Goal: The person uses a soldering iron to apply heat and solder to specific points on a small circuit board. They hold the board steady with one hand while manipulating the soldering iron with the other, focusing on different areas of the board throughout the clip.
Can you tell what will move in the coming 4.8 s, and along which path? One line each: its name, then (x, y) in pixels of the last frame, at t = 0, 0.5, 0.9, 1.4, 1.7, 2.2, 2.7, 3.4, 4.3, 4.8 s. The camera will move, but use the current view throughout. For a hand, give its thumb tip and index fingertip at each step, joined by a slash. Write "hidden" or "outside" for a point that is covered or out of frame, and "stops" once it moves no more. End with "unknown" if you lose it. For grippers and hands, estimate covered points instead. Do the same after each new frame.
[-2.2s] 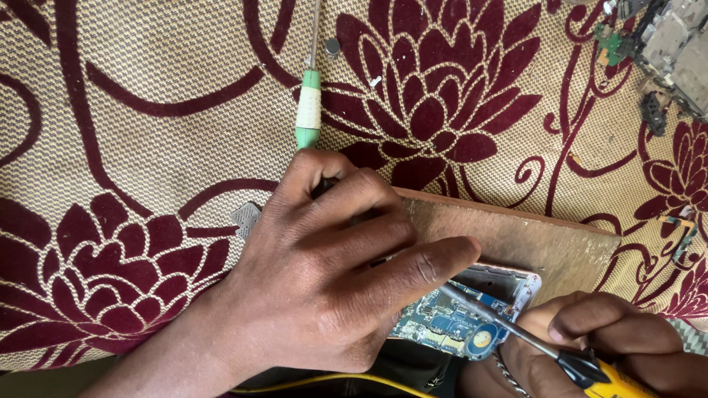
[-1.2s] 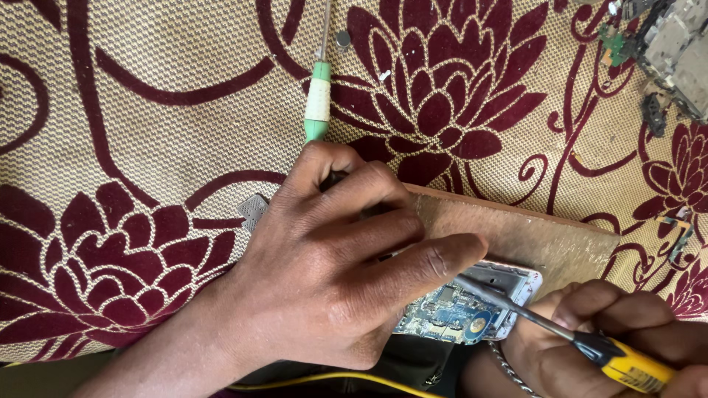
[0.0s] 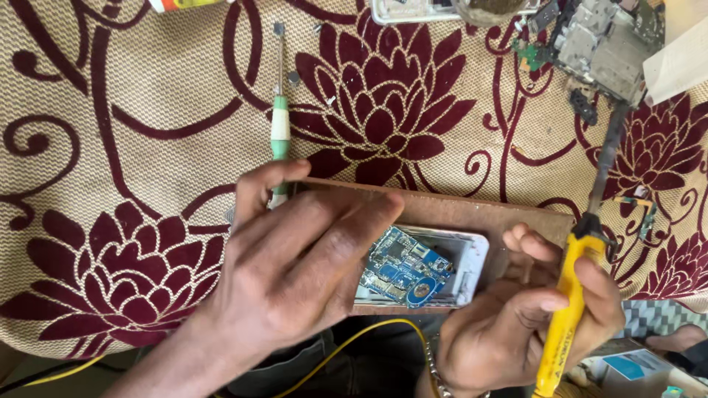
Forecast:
yellow soldering iron: (585, 241) (597, 231) (644, 239) (561, 192) (590, 175) (655, 137) (623, 181) (580, 242) (547, 271) (562, 296)
blue circuit board: (404, 269) (412, 267) (418, 278) (411, 284) (410, 279) (409, 279) (408, 277) (406, 273) (404, 265) (400, 274)
white phone frame: (439, 250) (414, 231) stops
left hand: (368, 212)/(397, 197) (368, 243)/(394, 215) (359, 246)/(393, 209) (347, 247)/(378, 199) (329, 284)/(384, 216) (338, 266)/(385, 209) (336, 242)/(382, 205) (347, 234)/(382, 221) (335, 253)/(385, 227) (344, 249)/(393, 241)
right hand: (550, 300)/(574, 273) (606, 325)/(613, 267) (654, 311)/(594, 273) (705, 179)/(604, 200) outside/(624, 182) outside/(646, 202) outside/(650, 197) (660, 292)/(607, 247) (558, 295)/(597, 252) (583, 308)/(607, 279)

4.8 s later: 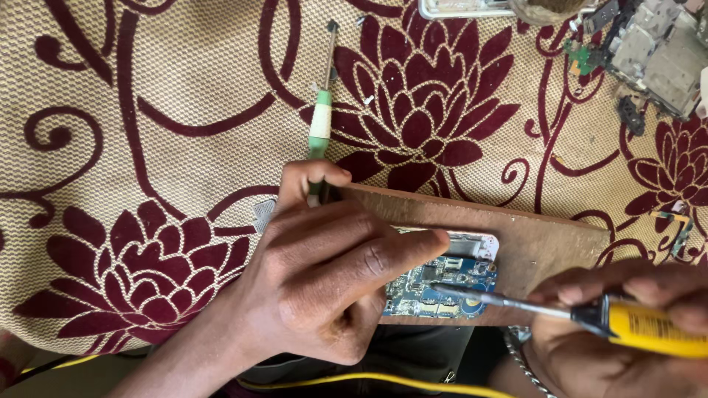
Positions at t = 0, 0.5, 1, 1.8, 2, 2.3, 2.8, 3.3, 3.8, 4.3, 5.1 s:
yellow soldering iron: (604, 318) (571, 273) (577, 273) (564, 274) (562, 274) (562, 279) (557, 295) (561, 307) (557, 311) (560, 317) (583, 301)
blue circuit board: (438, 287) (441, 287) (438, 289) (435, 285) (435, 285) (437, 286) (437, 288) (436, 290) (434, 290) (427, 287) (424, 288)
left hand: (377, 257)/(434, 253) (365, 259)/(427, 239) (384, 257)/(431, 251) (379, 261)/(425, 265) (376, 263)/(425, 265) (367, 275)/(422, 265) (363, 264)/(424, 267) (373, 259)/(424, 266) (357, 269)/(420, 268) (360, 266)/(417, 266) (360, 279)/(440, 237)
right hand: (629, 333)/(658, 304) (695, 314)/(622, 255) (686, 322)/(632, 260) (698, 322)/(612, 266) (690, 318)/(612, 262) (687, 320)/(615, 263) (674, 350)/(618, 278) (669, 379)/(616, 301) (654, 361)/(617, 310) (663, 382)/(638, 310) (557, 286)/(654, 302)

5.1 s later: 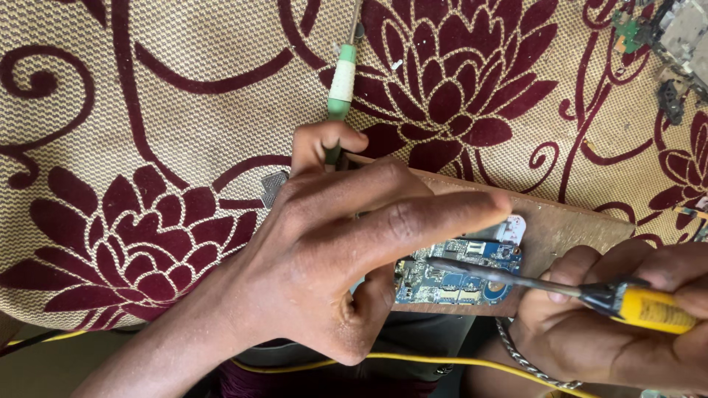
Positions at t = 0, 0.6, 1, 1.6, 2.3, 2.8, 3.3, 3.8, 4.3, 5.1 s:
yellow soldering iron: (614, 300) (610, 296) (605, 295) (601, 293) (601, 293) (600, 295) (601, 300) (601, 299) (602, 300) (609, 304)
blue circuit board: (455, 275) (455, 274) (453, 272) (450, 268) (447, 272) (444, 281) (465, 286) (409, 228) (417, 237) (459, 258)
left hand: (379, 262)/(483, 219) (381, 263)/(477, 239) (388, 255)/(474, 245) (395, 262)/(472, 248) (412, 261)/(476, 254) (422, 276)/(484, 254) (405, 278)/(480, 263) (392, 276)/(417, 241) (405, 285)/(460, 261) (424, 245)/(447, 246)
right hand: (585, 282)/(696, 305) (576, 263)/outside (571, 253)/(706, 281) (566, 254)/(669, 274) (565, 245)/(660, 271) (584, 265)/(627, 282) (631, 293)/(634, 281) (575, 253)/(678, 294) (555, 244)/(686, 286) (705, 323)/(654, 314)

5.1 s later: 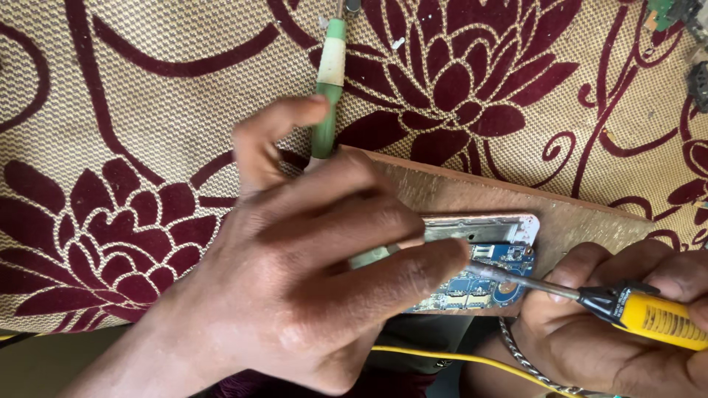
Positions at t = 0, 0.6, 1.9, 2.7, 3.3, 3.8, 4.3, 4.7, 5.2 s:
yellow soldering iron: (616, 306) (619, 311) (635, 328) (635, 324) (639, 327) (640, 326) (638, 327) (645, 328) (648, 332)
left hand: (425, 259)/(453, 263) (398, 269)/(398, 270) (393, 297)/(396, 271) (389, 279)/(399, 262) (386, 293)/(403, 261) (393, 288)/(405, 264) (397, 287)/(406, 261) (395, 287)/(404, 260) (397, 278)/(404, 260)
right hand: outside/(665, 319) outside/(674, 320) outside/(685, 318) outside/(684, 318) outside/(665, 318) outside/(675, 316) outside/(663, 321) outside/(677, 317) outside/(638, 313)

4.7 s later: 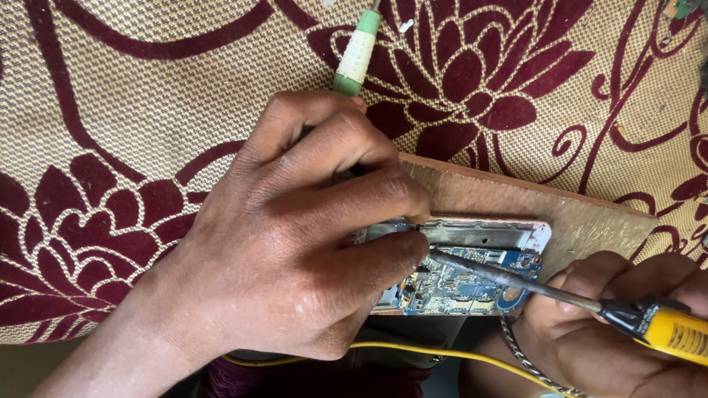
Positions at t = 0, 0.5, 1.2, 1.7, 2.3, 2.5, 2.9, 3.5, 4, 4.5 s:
right hand: outside/(677, 312) outside/(637, 308) outside/(664, 311) outside/(642, 314) (612, 272)/(676, 283) (612, 275)/(690, 287) (601, 289)/(662, 280) (613, 315)/(657, 287) outside/(655, 315) (605, 297)/(668, 298)

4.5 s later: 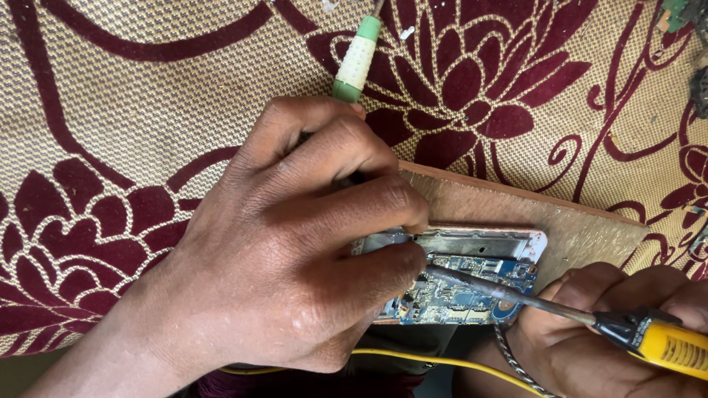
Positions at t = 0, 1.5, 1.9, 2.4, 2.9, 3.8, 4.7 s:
yellow soldering iron: (637, 335) (642, 341) (651, 340) (650, 345) (639, 339) stops
left hand: (397, 300)/(411, 267) (401, 311)/(414, 269) (400, 302)/(406, 271) (411, 285)/(399, 264) (403, 288)/(392, 264) (402, 290)/(388, 266) (399, 290)/(397, 265)
right hand: (599, 304)/(659, 305) (601, 307)/(673, 303) (603, 288)/(678, 297) (606, 289)/(651, 306) (617, 321)/(698, 300) (671, 384)/(665, 305) (631, 364)/(693, 310)

